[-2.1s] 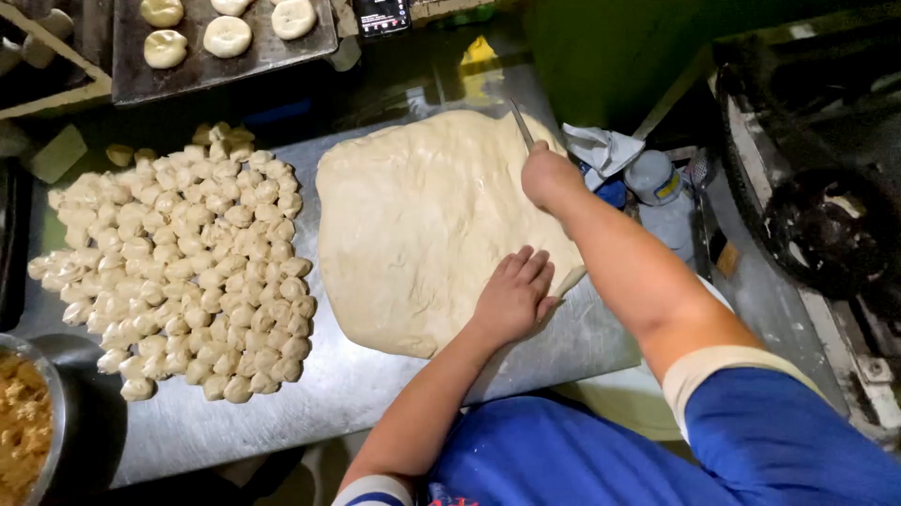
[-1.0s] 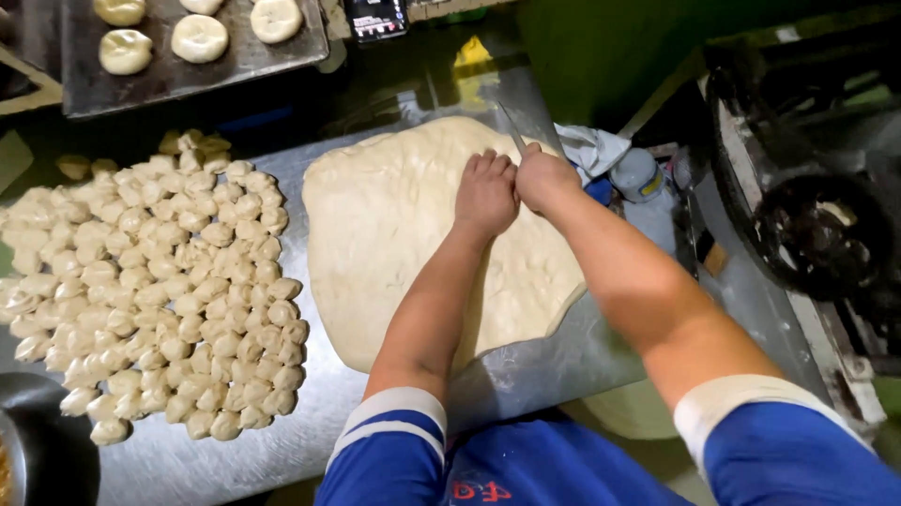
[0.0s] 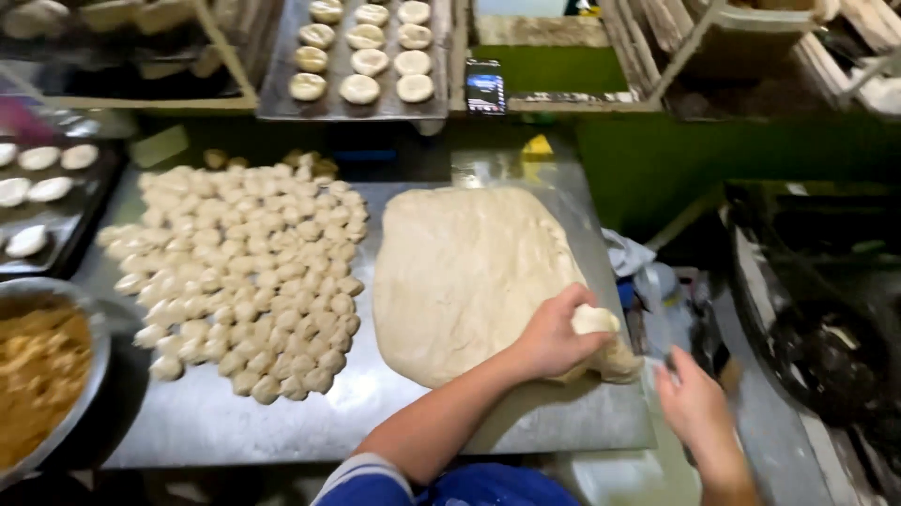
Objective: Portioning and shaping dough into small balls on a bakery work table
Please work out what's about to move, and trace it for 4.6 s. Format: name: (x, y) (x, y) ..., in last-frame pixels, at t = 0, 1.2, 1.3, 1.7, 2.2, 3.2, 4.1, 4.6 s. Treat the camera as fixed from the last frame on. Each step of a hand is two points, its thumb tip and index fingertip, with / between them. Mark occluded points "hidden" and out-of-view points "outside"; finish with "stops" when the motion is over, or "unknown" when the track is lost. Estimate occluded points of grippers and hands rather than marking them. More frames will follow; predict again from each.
steel kitchen knife: (664, 344) (546, 275) stops
long strip of dough: (602, 342) (455, 431) (459, 436) (466, 417) (475, 405) (492, 427) (385, 450) (330, 468)
left hand: (608, 334)/(595, 310) (360, 429)/(346, 405) (389, 452)/(365, 411) (440, 428)/(401, 417) (418, 396)/(384, 348) (422, 435)/(378, 417) (407, 502)/(372, 421) (424, 399)/(419, 399)
right hand: (659, 370)/(672, 352) (561, 433)/(535, 400) (521, 460)/(527, 409) (494, 413)/(534, 372) (539, 395)/(591, 357) (593, 401)/(601, 410) (448, 441)/(457, 419) (359, 399)/(399, 394)

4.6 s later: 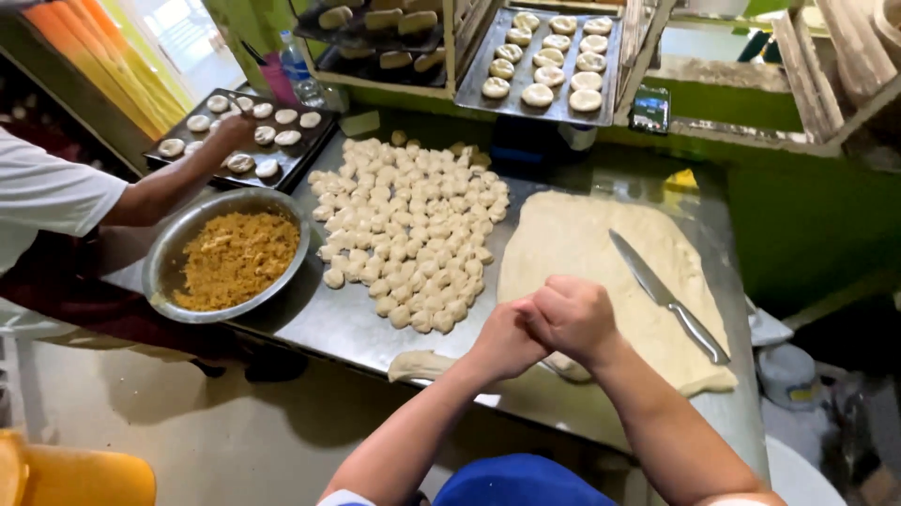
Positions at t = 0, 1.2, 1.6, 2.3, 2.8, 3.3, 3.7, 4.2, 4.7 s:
long strip of dough: (472, 363) (405, 358) (433, 359) (432, 309) (429, 326) (427, 330) (402, 331) (433, 321) (447, 315)
left hand: (556, 338)/(553, 336) (376, 325)/(379, 349) (411, 345)/(418, 355) (423, 296)/(427, 309) (420, 316)/(428, 325) (416, 323)/(424, 333) (414, 324)/(417, 333) (421, 315)/(428, 322) (436, 314)/(438, 320)
right hand: (520, 303)/(547, 316) (449, 376)/(444, 348) (499, 247)/(504, 228) (519, 151)/(522, 148) (418, 152)/(410, 126) (379, 146)/(401, 126) (330, 160)/(339, 140) (418, 305)/(379, 277) (427, 339)/(397, 298)

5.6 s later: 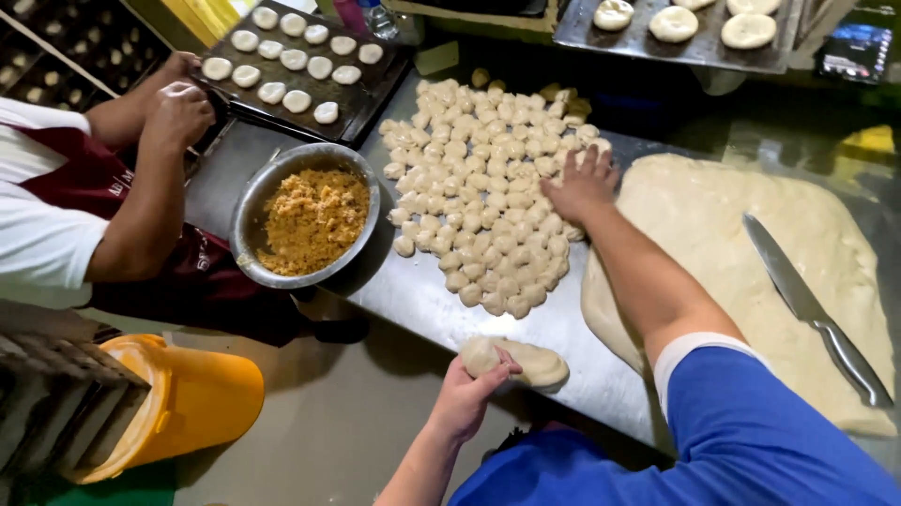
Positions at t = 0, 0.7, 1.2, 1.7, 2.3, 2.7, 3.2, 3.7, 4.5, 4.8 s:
long strip of dough: (512, 361) (517, 354) (527, 328) (506, 360) (507, 365) (515, 360) (512, 389) (570, 406) (564, 367) (573, 366)
left hand: (509, 368)/(509, 364) (500, 355)/(501, 352) (519, 320)/(516, 320) (513, 377)/(507, 367) (519, 389)/(506, 378) (525, 375)/(514, 370) (547, 413)/(531, 393) (648, 431)/(640, 400) (653, 359)/(630, 342) (658, 367)/(634, 350)
right hand: (541, 180)/(573, 150) (541, 136)/(569, 108) (417, 166)/(426, 148) (521, 194)/(545, 157) (493, 241)/(492, 212) (442, 262)/(434, 229) (581, 345)/(584, 308) (637, 430)/(639, 401) (679, 322)/(690, 273) (664, 322)/(665, 277)

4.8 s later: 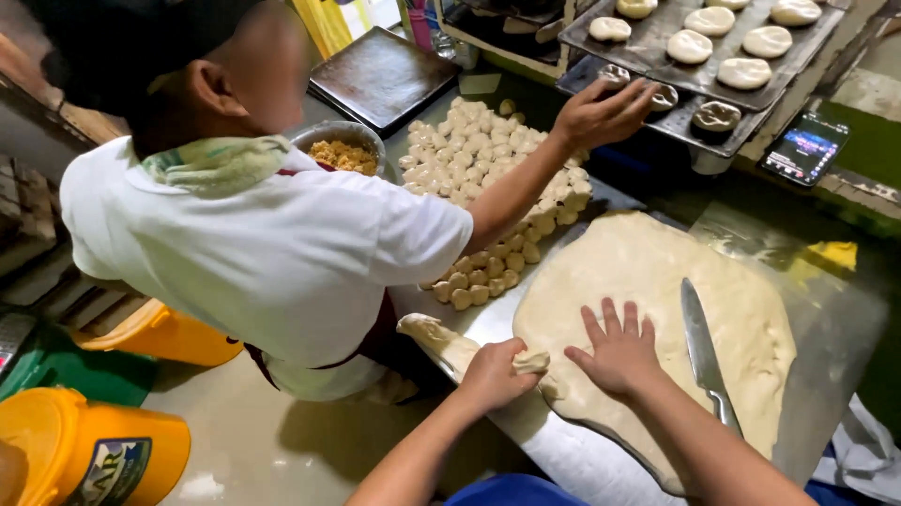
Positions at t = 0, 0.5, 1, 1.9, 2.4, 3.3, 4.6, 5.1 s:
long strip of dough: (469, 353) (446, 347) (428, 354) (418, 334) (417, 314) (414, 316) (442, 329) (410, 321)
left hand: (538, 376)/(527, 358) (519, 376)/(509, 356) (472, 401)/(467, 381) (463, 357)/(457, 344) (464, 269)/(459, 268) (434, 296)/(425, 238) (470, 290)/(469, 293) (434, 294)/(434, 249)
right hand: (565, 347)/(586, 313) (566, 324)/(584, 317) (523, 375)/(559, 352) (512, 323)/(515, 316) (448, 250)/(457, 241) (415, 272)/(420, 265) (445, 267)/(454, 271) (426, 260)/(432, 249)

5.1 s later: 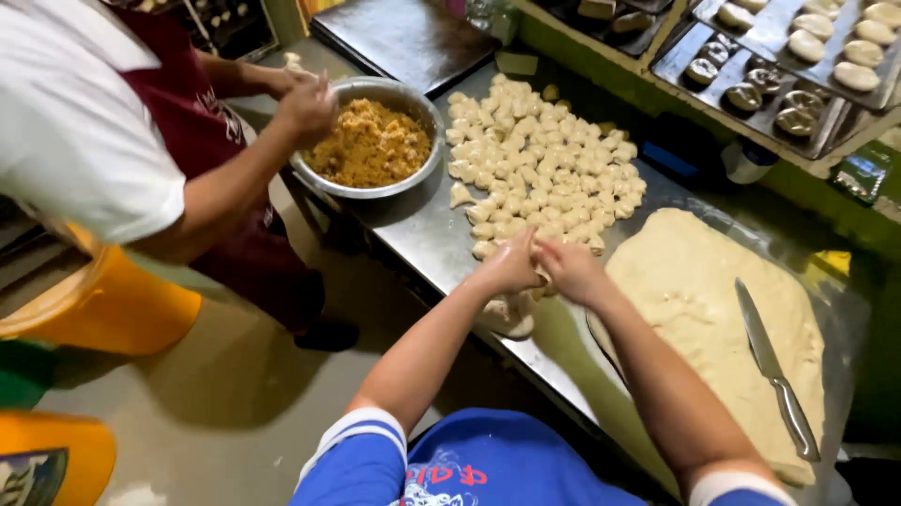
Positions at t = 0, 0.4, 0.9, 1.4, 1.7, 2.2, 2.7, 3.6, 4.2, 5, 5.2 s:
long strip of dough: (510, 309) (512, 307) (527, 314) (523, 307) (512, 300) (515, 306) (534, 289) (495, 279) (516, 245) (499, 239) (479, 257)
left hand: (544, 281)/(533, 234) (558, 283)/(551, 287) (552, 278)/(534, 231) (536, 255)/(530, 262) (549, 285)/(537, 214) (541, 262)/(532, 276) (555, 280)/(541, 256) (521, 268)/(520, 253) (530, 257)/(508, 211) (516, 257)/(498, 219) (501, 263)/(503, 241)
right hand: (538, 245)/(535, 233) (541, 257)/(544, 273) (542, 254)/(533, 248) (545, 266)/(555, 288) (539, 245)/(536, 235) (534, 267)/(546, 287) (562, 264)/(542, 251) (524, 249)/(512, 237) (522, 217)/(520, 223) (506, 226)/(517, 214) (503, 247)/(488, 232)

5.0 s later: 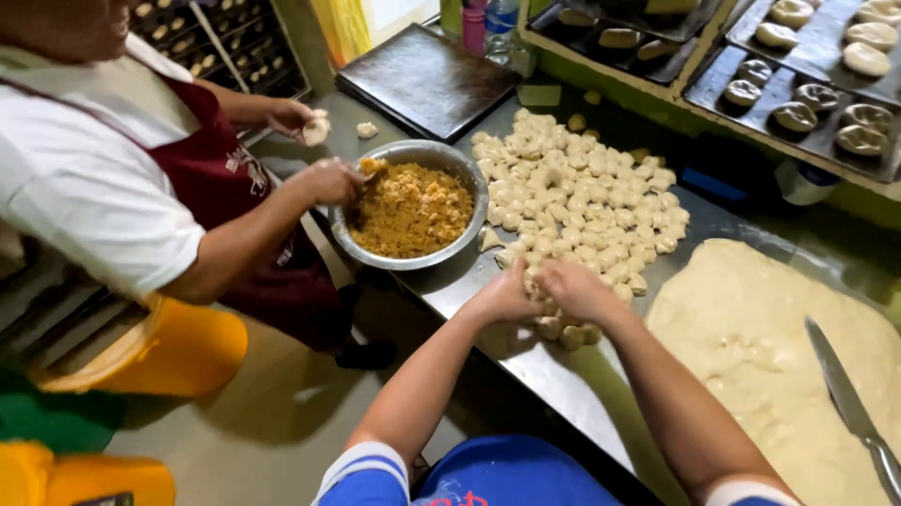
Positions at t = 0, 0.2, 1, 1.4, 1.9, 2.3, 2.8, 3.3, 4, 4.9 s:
long strip of dough: (528, 292) (509, 311) (506, 299) (499, 290) (490, 277) hidden hidden hidden (480, 294) (456, 313)
left hand: (547, 311)/(526, 269) (532, 317)/(533, 291) (520, 316)/(507, 283) (517, 297)/(506, 303) (495, 304)/(497, 256) (512, 290)/(505, 294) (522, 291)/(502, 249) (501, 281)/(494, 290) (481, 308)/(479, 301) (464, 330)/(458, 308)
right hand: (534, 280)/(546, 265) (533, 300)/(516, 284) (516, 291)/(507, 286) (508, 262)/(502, 283) (486, 282)/(483, 287) (494, 262)/(496, 281) (504, 273)/(496, 268) (497, 279)/(507, 299) (488, 290)/(477, 282) (465, 323)/(454, 304)

